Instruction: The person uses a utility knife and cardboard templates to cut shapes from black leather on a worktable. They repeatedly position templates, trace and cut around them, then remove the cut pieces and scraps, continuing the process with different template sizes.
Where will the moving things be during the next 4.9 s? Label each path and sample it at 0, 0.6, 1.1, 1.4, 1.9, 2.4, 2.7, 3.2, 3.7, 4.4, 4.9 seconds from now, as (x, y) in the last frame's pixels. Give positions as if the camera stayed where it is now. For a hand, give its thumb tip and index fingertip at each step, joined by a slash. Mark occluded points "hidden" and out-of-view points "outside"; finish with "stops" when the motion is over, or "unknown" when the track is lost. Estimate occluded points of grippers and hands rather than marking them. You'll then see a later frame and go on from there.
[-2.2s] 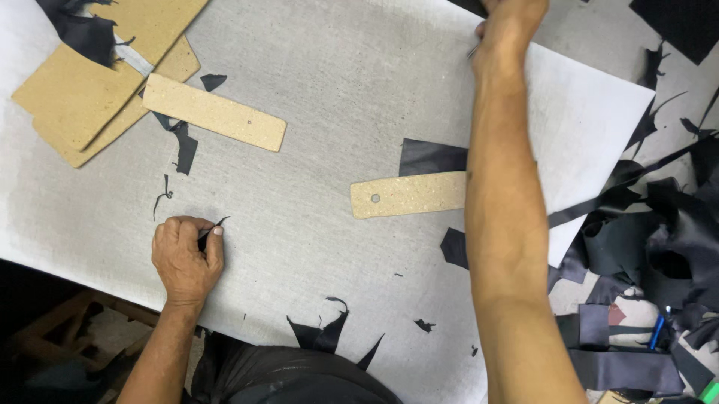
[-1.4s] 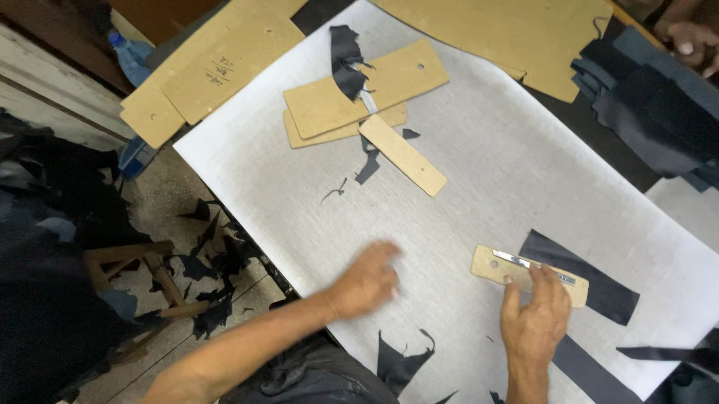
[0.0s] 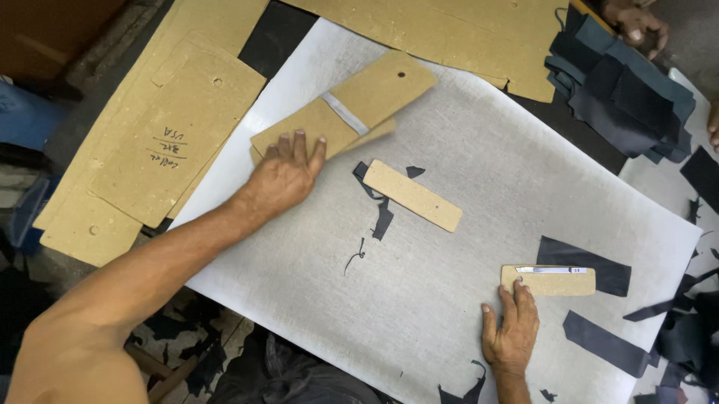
small cardboard template with hole: (548, 281) (548, 281) (548, 281) (548, 281) (548, 281) (548, 281) (548, 281) (545, 263) (519, 250) (602, 221) (602, 221)
narrow pale cardboard template: (412, 195) (418, 200) (386, 92) outside (356, 260) (545, 368) outside outside stops
large taped cardboard template: (344, 110) (230, 52) stops
medium cardboard template marked XL: (365, 137) (280, 138) (197, 139) stops
metal utility knife: (552, 270) (552, 270) (552, 270) (552, 270) (552, 270) (552, 270) (552, 270) (556, 250) (541, 235) (604, 217) (604, 217)
irregular black leather piece with rounded flap: hidden hidden hidden hidden hidden hidden hidden outside outside outside (601, 301)
left hand: (307, 162)/(318, 137) (372, 181)/(385, 156) (349, 123)/(362, 111) outside/(419, 401) (330, 287)/(336, 268) (510, 402)/(526, 393) outside/(522, 399) (524, 277)/(545, 245) (526, 265)/(519, 233) outside (595, 285)/(621, 284)
right hand: (484, 307)/(502, 287) (481, 308)/(502, 291) (486, 306)/(511, 293) (516, 312)/(531, 295) (593, 393)/(596, 385) outside outside outside (714, 336)/outside outside (557, 331)/(556, 312)

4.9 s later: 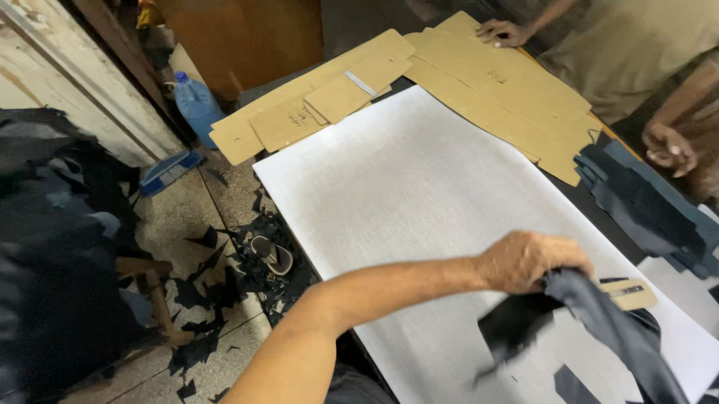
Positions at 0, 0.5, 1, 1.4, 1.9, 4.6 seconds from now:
medium cardboard template marked XL: (320, 113) (320, 113) (320, 113) (320, 113) (320, 113) (352, 93)
irregular black leather piece with rounded flap: (579, 314) (427, 300) (424, 304) (434, 315) (437, 334) (482, 371)
left hand: (570, 286)/(590, 286) (372, 291)/(385, 279) (376, 248)/(376, 227) (379, 251)/(367, 230) (371, 259)/(359, 256) (361, 133)/(354, 113)
right hand: (544, 370)/(548, 357) (494, 367)/(494, 361) (504, 398)/(511, 401) outside outside (452, 342)/(457, 341)

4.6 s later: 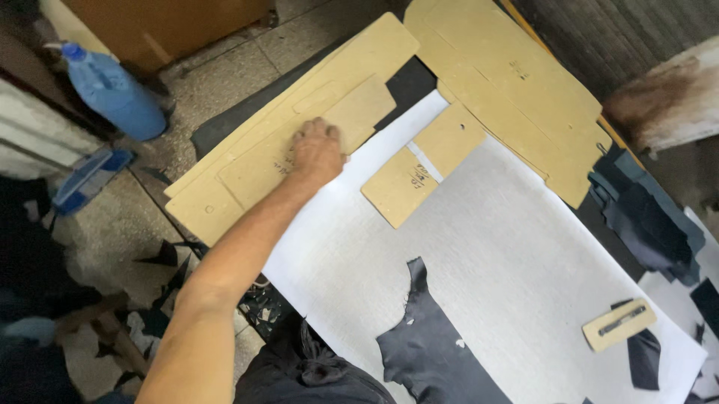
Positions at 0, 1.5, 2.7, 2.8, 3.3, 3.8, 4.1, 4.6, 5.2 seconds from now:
medium cardboard template marked XL: (348, 118) outside (462, 379) stops
metal utility knife: (621, 320) (621, 320) (621, 320) (621, 320) (621, 320) (621, 320) (621, 320) (621, 320) (594, 301)
left hand: (356, 159)/(344, 131) (370, 401)/(371, 394) (398, 355)/(406, 334) (398, 356)/(408, 335) (392, 353)/(404, 332) (382, 344)/(392, 330) (349, 333)/(354, 320) (375, 391)/(383, 380) (428, 400)/(426, 374)
right hand: (476, 389)/(481, 386) outside outside outside outside outside outside outside (594, 314)/(596, 304)

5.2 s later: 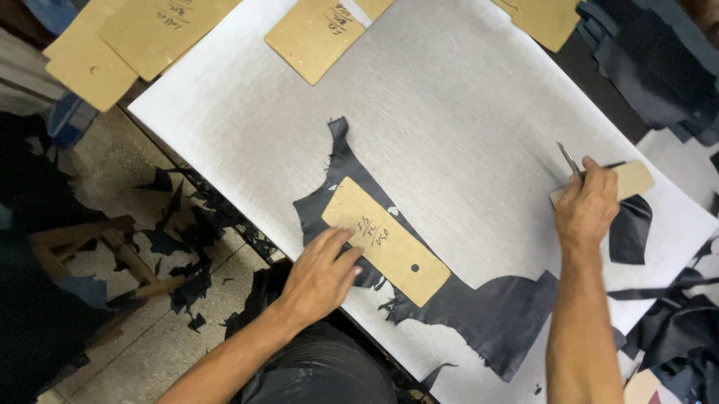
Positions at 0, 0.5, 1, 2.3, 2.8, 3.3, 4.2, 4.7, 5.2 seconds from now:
metal utility knife: (571, 163) (365, 186) (430, 255) (357, 284) (339, 226) (349, 255) (434, 335) (445, 291) (420, 329)
left hand: (359, 269)/(358, 244) (390, 264)/(364, 207) (387, 264)/(356, 204) (397, 245)/(393, 237) (402, 248)/(395, 238) (358, 232)/(409, 252) (361, 245)/(403, 240) (356, 254)/(399, 246) (368, 252)/(405, 246)
right hand: (571, 179)/(574, 167) (387, 203)/(375, 182) (445, 285)/(437, 254) (348, 303)/(365, 289) (340, 227)/(354, 219) (352, 286)/(352, 262) (444, 365)/(442, 344) (432, 308)/(450, 292) (414, 339)/(430, 322)

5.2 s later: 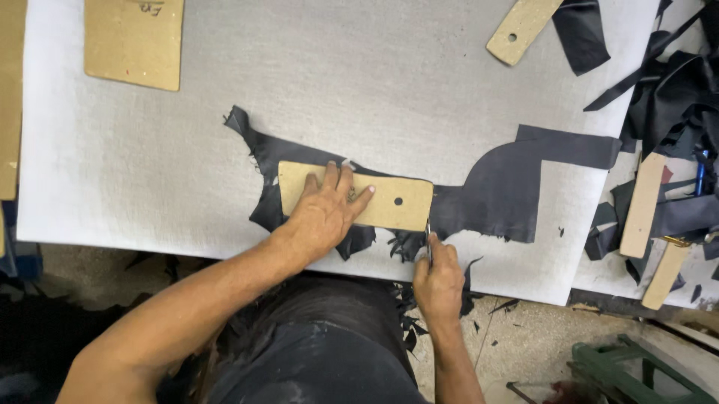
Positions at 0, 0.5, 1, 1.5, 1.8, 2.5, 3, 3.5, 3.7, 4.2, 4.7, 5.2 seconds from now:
metal utility knife: (429, 244) (415, 210) (412, 96) (392, 13) (403, 261) (436, 229) (441, 202) (434, 173) (419, 195) (419, 193) (421, 204) (712, 236)
irregular black leather piece with rounded flap: (489, 200) (489, 200) (489, 200) (489, 200) (489, 200) (493, 192) (369, 205) (374, 200) (345, 187) (335, 177) (368, 210) (683, 223)
rectangular black leather cutout: hidden (350, 195) (377, 156) outside stops
ragged black leather offcut: hidden (292, 226) (307, 192) (304, 199) (312, 199) hidden hidden hidden hidden hidden hidden hidden
left hand: (343, 210)/(371, 182) (333, 109)/(339, 101) (324, 188)/(323, 152) (312, 177)/(313, 146) (314, 193)/(302, 154) (388, 259)/(392, 251) (301, 175)/(333, 167) (327, 189)/(324, 167) (305, 161)/(301, 138) (286, 125)/(271, 95) (354, 172)/(355, 165) (393, 154)/(401, 140)
right hand: (430, 253)/(436, 230) (409, 221)/(421, 227) (393, 121)/(401, 116) (388, 44)/(397, 42) (401, 275)/(407, 266) (453, 230)/(453, 209) (431, 200)/(429, 184) (421, 184)/(436, 187) (402, 197)/(412, 195) (399, 193)/(399, 189) (401, 209)/(403, 207) (683, 241)/(711, 230)

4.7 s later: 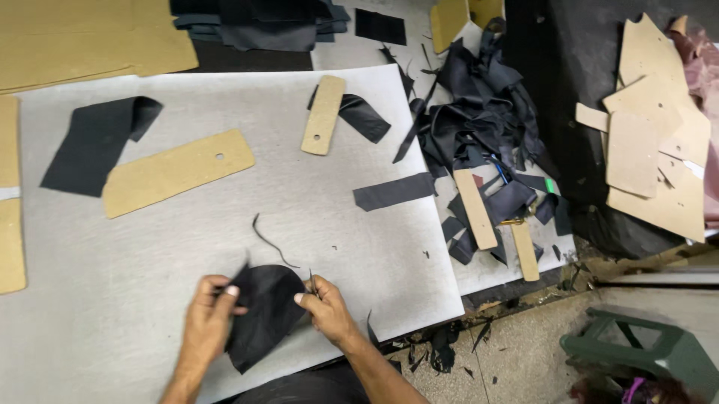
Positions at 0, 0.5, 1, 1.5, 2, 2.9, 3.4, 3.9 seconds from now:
metal utility knife: (312, 285) (526, 212) (477, 103) (376, 257) (341, 377) (393, 289) (414, 253) (398, 238)
irregular black leather piece with rounded flap: (264, 312) (508, 209) (533, 198) (533, 198) (533, 198) (533, 198) hidden hidden
long ragged black leather piece: hidden (462, 78) (467, 77) (430, 193) (364, 338) (384, 401) (282, 291) (234, 312)
left hand: (237, 284)/(237, 278) (270, 255)/(272, 240) (260, 260)/(264, 246) (282, 271)/(265, 236) outside/(248, 397) outside/(257, 384) (121, 326)/(107, 320) (6, 376)/outside
right hand: (295, 297)/(299, 295) (513, 224)/(523, 209) (466, 108)/(476, 98) (394, 252)/(389, 238) (353, 374)/(353, 368) (550, 341)/(542, 335) (410, 255)/(411, 245) (388, 247)/(398, 245)

